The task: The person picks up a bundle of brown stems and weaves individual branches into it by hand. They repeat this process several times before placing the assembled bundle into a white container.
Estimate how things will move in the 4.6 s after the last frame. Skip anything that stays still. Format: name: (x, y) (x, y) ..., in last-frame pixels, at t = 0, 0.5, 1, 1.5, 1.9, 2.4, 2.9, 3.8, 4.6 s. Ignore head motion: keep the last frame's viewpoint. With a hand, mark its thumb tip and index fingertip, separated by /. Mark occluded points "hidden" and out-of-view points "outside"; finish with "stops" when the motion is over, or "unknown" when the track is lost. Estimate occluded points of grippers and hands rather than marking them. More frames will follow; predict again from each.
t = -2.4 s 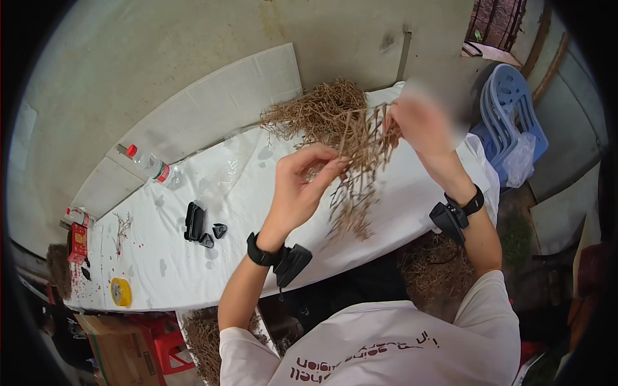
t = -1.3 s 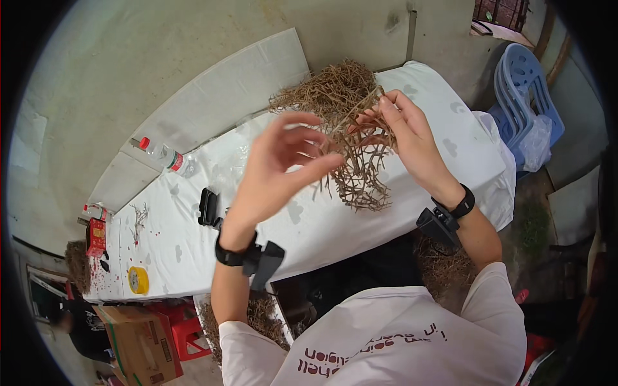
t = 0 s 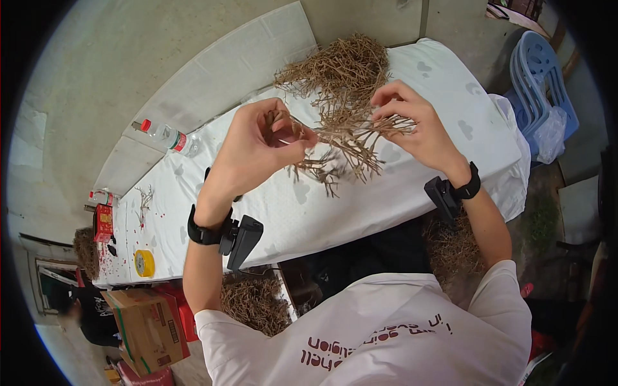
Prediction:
branched brown stem: (343, 145) (336, 155) (344, 168) (348, 183) (351, 190) (374, 153) (357, 174) (367, 163) (362, 169)
bundle of short brown stems: hidden hidden hidden hidden hidden (253, 200) (301, 186) (263, 187) (322, 184)
left hand: (305, 142)/(282, 137) (317, 153)/(307, 142) (326, 174)/(321, 157) (334, 194)/(335, 184) (335, 211)/(321, 210) (277, 201)/(252, 209) (338, 183)/(309, 189) (280, 179)/(268, 185) (353, 186)/(344, 185)
right hand: (381, 135)/(380, 121) (410, 144)/(383, 121) (335, 170)/(336, 161) (334, 192)/(345, 181) (345, 200)/(354, 194) (370, 145)/(383, 158) (343, 158)/(345, 169) (363, 176)/(373, 191) (346, 163)/(344, 159)

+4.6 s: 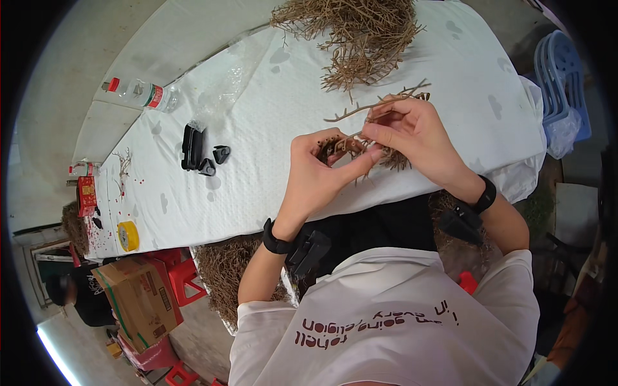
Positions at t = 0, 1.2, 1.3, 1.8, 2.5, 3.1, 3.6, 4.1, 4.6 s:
branched brown stem: (386, 135) (389, 125) (391, 127) (425, 98) (423, 99) (473, 85) (469, 169) (464, 147) (448, 139)
bundle of short brown stems: (331, 149) (338, 184) (339, 189) (292, 208) (378, 156) (334, 192) (338, 135) (394, 144) (388, 139)
left hand: (372, 155)/(359, 151) (365, 188)/(347, 201) (365, 193)/(344, 202) (314, 209)/(293, 220) (398, 159)/(381, 153) (358, 188)/(356, 203) (382, 153)/(371, 142) (418, 157)/(417, 145) (412, 154)/(403, 152)
right hand: (368, 126)/(364, 120) (375, 179)/(378, 180) (377, 182)/(381, 182) (425, 100)/(424, 112) (399, 124)/(391, 121) (487, 84)/(475, 83) (524, 231)/(527, 184) (533, 191)/(525, 175) (501, 114)/(500, 125)

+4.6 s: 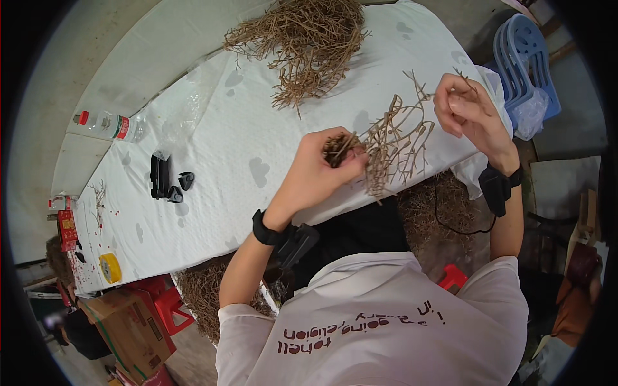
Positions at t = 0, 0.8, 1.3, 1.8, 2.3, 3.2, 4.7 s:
branched brown stem: (398, 140) (361, 173) (343, 164) (352, 165) (353, 154) (333, 142) (333, 126)
bundle of short brown stems: (339, 149) (293, 145) (288, 163) (307, 154) (307, 168) (298, 173) (315, 158)
left hand: (365, 159)/(356, 159) (318, 146)/(308, 141) (321, 158)/(314, 173) (338, 158)/(327, 162) (304, 158)/(312, 145) (321, 167)/(326, 172) (349, 168)/(313, 153)
right hand: (449, 106)/(451, 117) (375, 169)/(366, 170) (351, 163)/(348, 164) (352, 159)/(358, 175) (362, 171)/(371, 179) (329, 162)/(332, 176) (343, 128)/(323, 135)

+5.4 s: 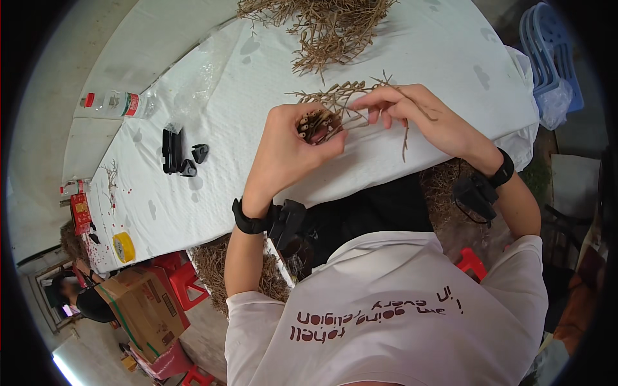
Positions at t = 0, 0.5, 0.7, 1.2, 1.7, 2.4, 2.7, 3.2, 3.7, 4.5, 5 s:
branched brown stem: (352, 98) (352, 92) (358, 96) (358, 105) (375, 127) (376, 145) (376, 155) (367, 162) (362, 178) (385, 126) (376, 109)
bundle of short brown stems: (316, 126) (313, 128) (315, 136) (319, 131) (322, 155) (337, 159) (336, 164) (321, 166) (323, 203) (234, 133) (305, 127)
left hand: (343, 137)/(330, 132) (336, 139)/(325, 134) (333, 144)/(319, 138) (345, 135)/(327, 140) (340, 176)/(344, 157) (361, 180)/(359, 162) (358, 187)/(364, 166) (339, 172)/(330, 172) (300, 205)/(304, 200) (258, 111)/(260, 119) (317, 101)/(321, 119)
right hand: (384, 98)/(352, 105) (395, 99)/(372, 97) (426, 61)/(388, 70) (418, 64)/(380, 93) (406, 101)/(431, 96) (370, 161)/(359, 140) (378, 164)/(351, 142) (378, 158)/(379, 154) (404, 138)/(407, 139) (401, 111)/(403, 108) (391, 103)/(400, 95)

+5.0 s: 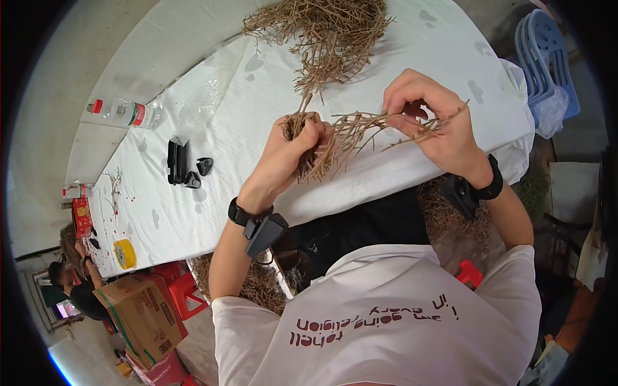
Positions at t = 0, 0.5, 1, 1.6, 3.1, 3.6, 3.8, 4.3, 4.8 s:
branched brown stem: (372, 127) (362, 117) (352, 133) (351, 150) (392, 113) (387, 110) (384, 113) (387, 112) (410, 122)
bundle of short brown stems: (305, 145) (300, 152) (295, 151) (295, 160) (265, 148) (342, 152) (331, 147) (348, 155) (317, 152)
left hand: (317, 121)/(321, 137) (347, 149)/(306, 153) (338, 144)/(305, 156) (306, 156)/(298, 156) (277, 146)/(280, 133) (349, 141)/(350, 134) (351, 142)/(354, 132) (374, 151)/(364, 152) (342, 151)/(335, 150)
right hand: (386, 121)/(394, 114) (371, 109)/(380, 105) (363, 136)/(365, 127) (368, 149)/(366, 140) (400, 101)/(392, 105) (384, 106)/(380, 112) (384, 106)/(380, 113) (383, 101)/(375, 106) (423, 135)/(423, 142)

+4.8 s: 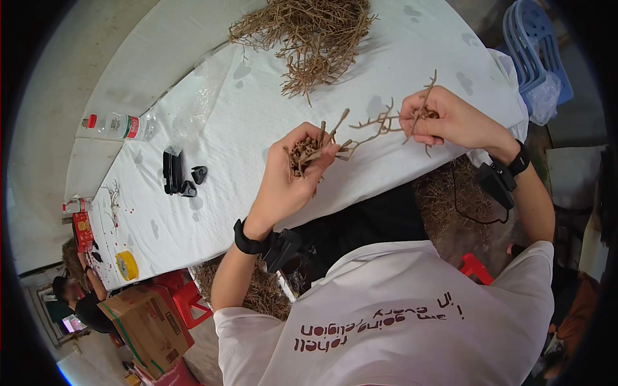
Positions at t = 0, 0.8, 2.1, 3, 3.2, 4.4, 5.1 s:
branched brown stem: (398, 118) (534, 152) hidden hidden hidden hidden hidden
bundle of short brown stems: (306, 154) (246, 187) (243, 318) hidden hidden hidden hidden
branched brown stem: hidden hidden hidden hidden hidden outside (400, 64)
left hand: (331, 152)/(325, 152) (271, 172)/(262, 176) (256, 306)/(256, 308) (226, 344)/(235, 347) (210, 348)/(211, 348) (287, 53)/(282, 37) (343, 17)/(357, 12)
right hand: (411, 130)/(412, 137) (521, 160)/(517, 162) (446, 191)/(439, 184) (429, 191)/(427, 186) (417, 196)/(416, 190) outside outside

